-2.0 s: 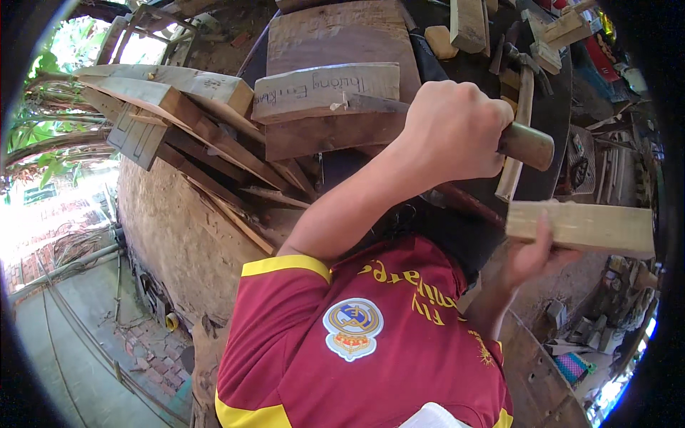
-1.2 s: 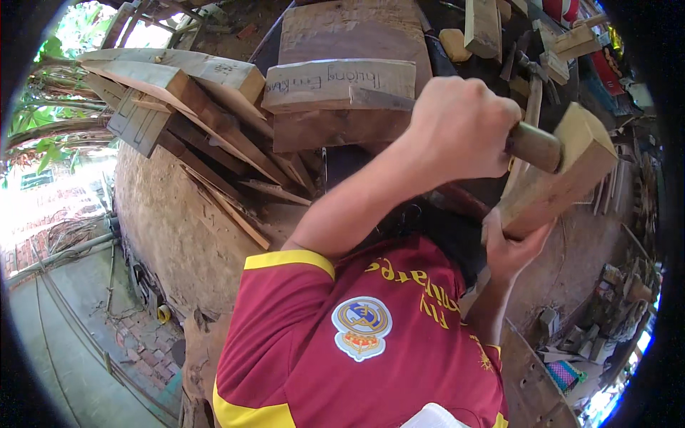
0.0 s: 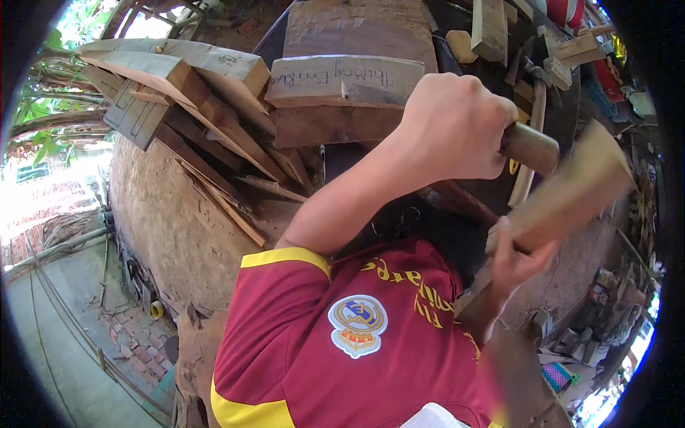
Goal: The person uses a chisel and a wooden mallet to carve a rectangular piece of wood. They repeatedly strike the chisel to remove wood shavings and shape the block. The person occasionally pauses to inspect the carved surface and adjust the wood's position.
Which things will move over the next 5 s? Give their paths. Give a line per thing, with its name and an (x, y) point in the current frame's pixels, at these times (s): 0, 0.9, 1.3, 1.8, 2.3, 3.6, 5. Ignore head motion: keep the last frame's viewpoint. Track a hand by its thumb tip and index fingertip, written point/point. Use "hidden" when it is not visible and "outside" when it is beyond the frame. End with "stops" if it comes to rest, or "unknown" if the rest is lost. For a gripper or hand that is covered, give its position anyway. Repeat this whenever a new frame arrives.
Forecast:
wooden-handled chisel: (520, 144) (521, 195) (518, 175) (515, 173) (506, 157) (493, 141) (484, 153)
long wooden block mallet: (565, 193) (569, 236) (583, 248) (570, 224) (564, 188) (562, 219) (579, 257)
left hand: (489, 149)/(488, 128) (485, 191)/(489, 171) (482, 173)/(485, 150) (477, 175)/(480, 148) (474, 159)/(476, 134) (464, 140)/(462, 121) (456, 153)/(459, 129)
right hand: (512, 219)/(556, 216) (524, 233)/(567, 236) (543, 231)/(582, 235) (522, 216)/(563, 215) (508, 225)/(555, 217) (513, 210)/(552, 216) (556, 237)/(601, 249)

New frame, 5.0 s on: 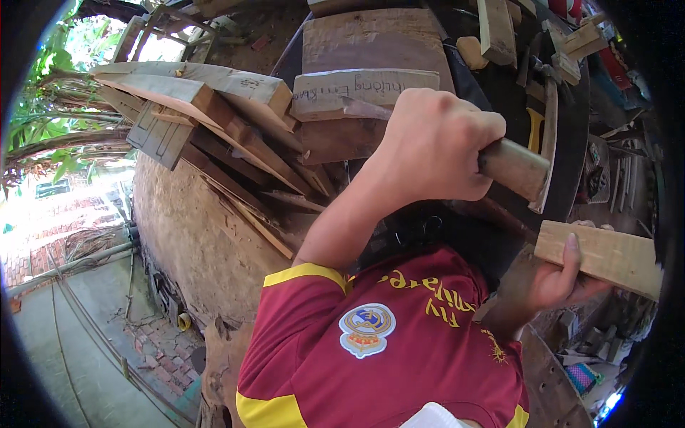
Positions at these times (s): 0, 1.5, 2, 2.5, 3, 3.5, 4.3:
wooden-handled chisel: (501, 162) (489, 153) (480, 147) (448, 141) (428, 95) (435, 73) (523, 148)
long wooden block mallet: (597, 256) (549, 183) (561, 180) (571, 231) (566, 222) (563, 216) (569, 217)
wood block with handwriting: (364, 91) (364, 91) (364, 91) (364, 91) (350, 82) (337, 86) (351, 83)
left hand: (475, 164)/(476, 141) (460, 161)/(465, 137) (456, 153)/(457, 131) (425, 153)/(428, 131) (427, 110)/(415, 70) (438, 92)/(415, 63) (489, 153)/(491, 129)
right hand: (574, 238)/(618, 245) (493, 219)/(546, 207) (503, 216)/(544, 203) (522, 220)/(562, 219) (519, 226)/(559, 222) (519, 222)/(557, 215) (521, 221)/(563, 218)

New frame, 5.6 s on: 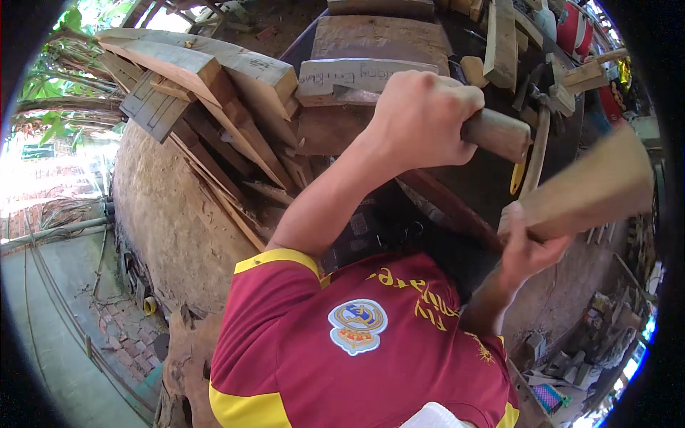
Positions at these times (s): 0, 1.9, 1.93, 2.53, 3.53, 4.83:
wooden-handled chisel: (486, 129) (485, 122) (484, 122) (468, 116) (443, 100) (452, 124)
long wooden block mallet: (582, 194) (577, 230) (568, 216) (578, 197) (514, 150) (561, 233)
left hand: (466, 138)/(466, 112) (460, 137)/(455, 109) (460, 137)/(454, 108) (447, 126)/(443, 98) (432, 114)/(431, 86) (428, 130)/(421, 109)
right hand: (524, 205)/(568, 201) (517, 208)/(552, 206) (502, 206)/(542, 200) (520, 211)/(559, 207) (465, 203)/(513, 186) (488, 199)/(555, 206)

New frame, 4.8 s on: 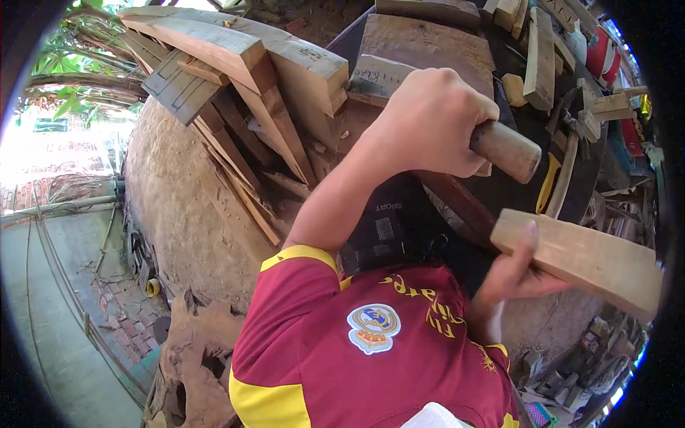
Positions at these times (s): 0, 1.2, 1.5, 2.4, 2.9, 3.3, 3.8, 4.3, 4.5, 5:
wooden-handled chisel: (495, 143) (485, 109) (479, 87) (514, 118) (495, 68) (511, 47) (552, 91) (525, 62) (522, 51) (522, 77)
long wooden block mallet: (578, 257) (546, 232) (543, 235) (545, 233) (554, 223) (647, 215) (654, 190) (647, 183) (648, 216) (646, 170)
wood block with handwriting: (383, 80) (394, 91) (390, 89) (418, 75) (363, 90) stops
left hand: (471, 146)/(467, 125) (475, 123)/(468, 98) (481, 103)/(458, 91) (496, 118)/(516, 88) (489, 80)/(495, 50) (499, 67)/(491, 40) (521, 101)/(520, 72) (501, 76)/(497, 51) (502, 71)/(492, 50) (502, 91)/(498, 79)
right hand: (516, 218)/(575, 231) (493, 244)/(540, 243) (493, 247)/(538, 246) (494, 248)/(540, 245) (499, 242)/(554, 236) unknown

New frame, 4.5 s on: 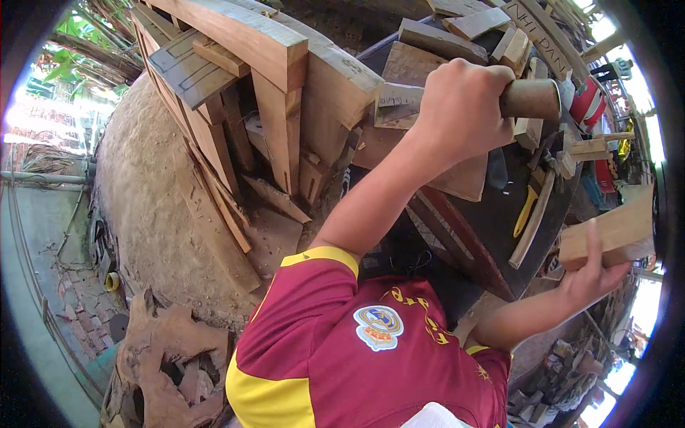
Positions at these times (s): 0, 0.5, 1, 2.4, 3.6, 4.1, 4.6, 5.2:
wooden-handled chisel: (521, 98) (515, 118) (458, 213) (401, 184) (383, 178) (360, 160) (366, 166) (405, 191)
long wooden block mallet: (612, 232) (612, 197) (529, 220) (478, 252) (468, 232) (473, 224) stops
wood block with handwriting: (404, 107) (404, 107) (404, 107) (472, 149) (443, 133) (426, 124) stops
left hand: (502, 112)/(498, 95) (497, 127)/(495, 118) (434, 221)/(444, 210) (410, 186)/(415, 146) (415, 187)/(389, 148) (392, 165)/(383, 154) (398, 167)/(378, 149) (388, 184)/(429, 169)
right hand: (594, 222)/(623, 224) (565, 234)/(598, 219) (491, 262)/(521, 242) (452, 293)/(471, 253) (447, 278)/(477, 237) (463, 256)/(485, 229) stops

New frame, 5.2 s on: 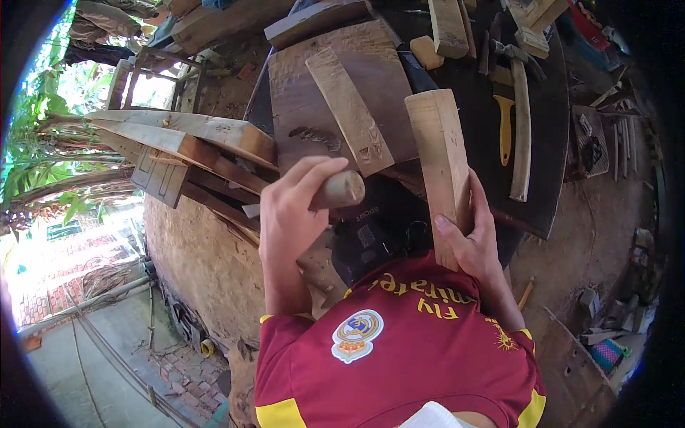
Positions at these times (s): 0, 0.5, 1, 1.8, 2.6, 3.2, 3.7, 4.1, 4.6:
wooden-handled chisel: (332, 193) (369, 139) (354, 122) (471, 164) (543, 172) (546, 160) (532, 147) stops
long wooden block mallet: (442, 173) (446, 178) (457, 195) (486, 201) (560, 208) (558, 204) stops
wood block with handwriting: (349, 111) (342, 100) (341, 120) (326, 124) stops
left hand: (317, 193)/(340, 160) (352, 149)/(384, 110) (356, 137)/(350, 105) (436, 171)/(451, 142) (517, 178)/(519, 155) (520, 165)/(518, 145) (514, 158)/(501, 140) (511, 156)/(499, 140) (512, 161)/(503, 144)
right hand: (442, 217)/(467, 167) (445, 219)/(470, 171) (454, 238)/(477, 191) (479, 242)/(497, 196) (546, 234)/(557, 200) (546, 229)/(556, 199) stops

